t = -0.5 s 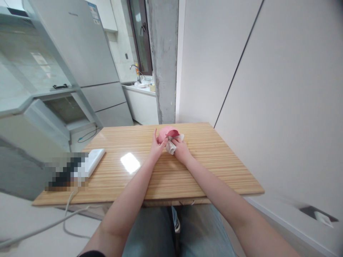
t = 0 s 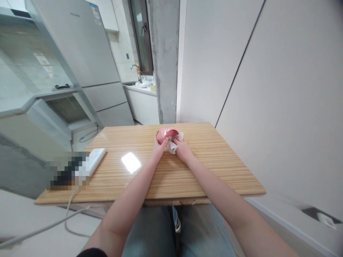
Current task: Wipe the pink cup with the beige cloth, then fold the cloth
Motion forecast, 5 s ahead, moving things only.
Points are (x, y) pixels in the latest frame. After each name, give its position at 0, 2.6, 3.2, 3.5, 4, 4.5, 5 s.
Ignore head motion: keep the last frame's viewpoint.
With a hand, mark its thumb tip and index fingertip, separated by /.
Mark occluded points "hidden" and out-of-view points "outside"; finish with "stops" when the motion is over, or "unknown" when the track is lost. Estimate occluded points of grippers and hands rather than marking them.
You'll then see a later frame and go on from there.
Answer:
left hand: (170, 139)/(160, 132) (163, 134)/(162, 137) stops

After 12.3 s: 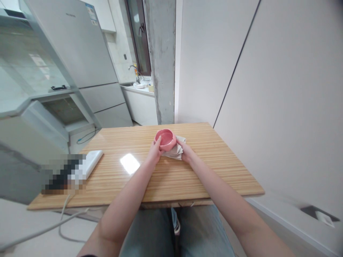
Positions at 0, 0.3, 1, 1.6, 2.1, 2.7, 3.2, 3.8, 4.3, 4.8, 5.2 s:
pink cup: (166, 139) (167, 139) (172, 140) (210, 134) stops
beige cloth: (175, 149) (181, 145) (172, 151) (172, 151) (172, 151) (172, 150) (172, 150) (177, 147) (173, 150) (163, 149) (167, 148)
right hand: (175, 139)/(170, 139) (178, 138)/(173, 138) (176, 141)/(177, 133) (214, 133)/(221, 133) (205, 132)/(218, 133) (206, 131)/(217, 127) (175, 148)/(174, 144) (185, 138)/(184, 139) (173, 149)/(173, 142) (182, 149)/(184, 145) (185, 145)/(187, 141)

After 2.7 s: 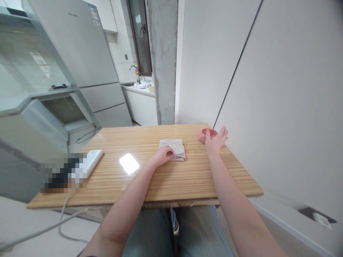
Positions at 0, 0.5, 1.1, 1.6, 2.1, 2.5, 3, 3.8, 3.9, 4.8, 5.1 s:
beige cloth: (174, 150) (174, 150) (178, 147) (174, 150) (164, 149) (168, 149) (167, 148) (182, 155) (195, 154) (223, 159) (223, 159)
left hand: (174, 156)/(174, 157) (172, 147)/(172, 145) (167, 150)/(166, 147) (171, 146)/(171, 145) (144, 142)/(138, 137) (148, 148)/(146, 147) (153, 139)/(152, 141) (165, 141)/(165, 146) (167, 144)/(167, 149) (170, 149)/(173, 148) (170, 150)/(174, 149)
right hand: (206, 132)/(217, 128) (175, 149)/(174, 144) (185, 139)/(184, 139) (174, 149)/(174, 142) (182, 149)/(184, 146) (186, 145)/(188, 141) (184, 147)/(183, 142) (177, 155)/(180, 157) (192, 155)/(194, 155) (171, 147)/(166, 146) (170, 147)/(166, 147)

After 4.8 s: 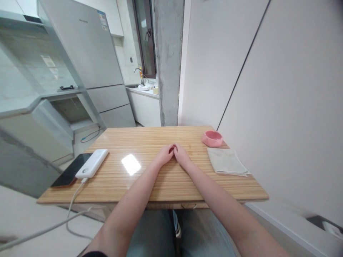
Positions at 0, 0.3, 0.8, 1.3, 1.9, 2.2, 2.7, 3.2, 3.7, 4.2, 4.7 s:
pink cup: (213, 138) (213, 138) (212, 136) (175, 138) (127, 136) (124, 140) stops
beige cloth: (227, 161) (227, 161) (227, 161) (227, 161) (227, 161) (227, 161) (230, 160) (158, 159) (113, 162) stops
left hand: (174, 150)/(177, 149) (174, 151)/(177, 150) (174, 151)/(174, 153) (172, 149)/(175, 142) (132, 143)/(128, 140) (129, 145)/(126, 142) (135, 143)/(131, 135) (150, 153)/(147, 143) (123, 154)/(123, 145) (179, 147)/(180, 147) (180, 150)/(183, 149)
right hand: (175, 148)/(170, 147) (174, 148)/(170, 148) (207, 140)/(207, 139) (174, 149)/(174, 147) (179, 143)/(178, 137) (187, 141)/(186, 135) (210, 158)/(211, 155) unknown

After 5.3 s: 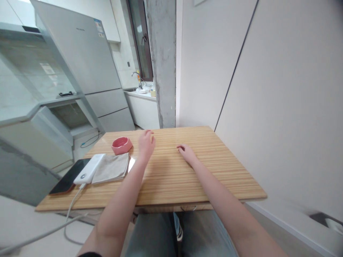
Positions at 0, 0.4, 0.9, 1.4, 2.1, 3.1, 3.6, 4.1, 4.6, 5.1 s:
pink cup: (122, 145) (123, 143) (159, 141) (171, 147) (170, 149) (170, 149) (169, 146) (167, 140) (169, 139) (165, 140)
beige cloth: (112, 168) (112, 168) (112, 168) (112, 168) (131, 164) (182, 144) (174, 147) (173, 146) (177, 144) (173, 147)
left hand: (153, 138)/(154, 135) (130, 145)/(125, 145) (161, 148)/(162, 149) (176, 154)/(177, 153) (126, 164)/(131, 160) (167, 137)/(164, 136) (166, 146)/(167, 143) (166, 143)/(162, 140) (171, 144)/(164, 139) (166, 145)/(161, 139)
right hand: (180, 149)/(176, 149) (180, 149)/(176, 150) (180, 141)/(179, 138) (179, 145)/(178, 143) (180, 145)/(179, 143) (187, 138)/(186, 138) (171, 157)/(172, 152) (170, 153)/(167, 151) (172, 151)/(169, 147) (171, 152)/(167, 150)

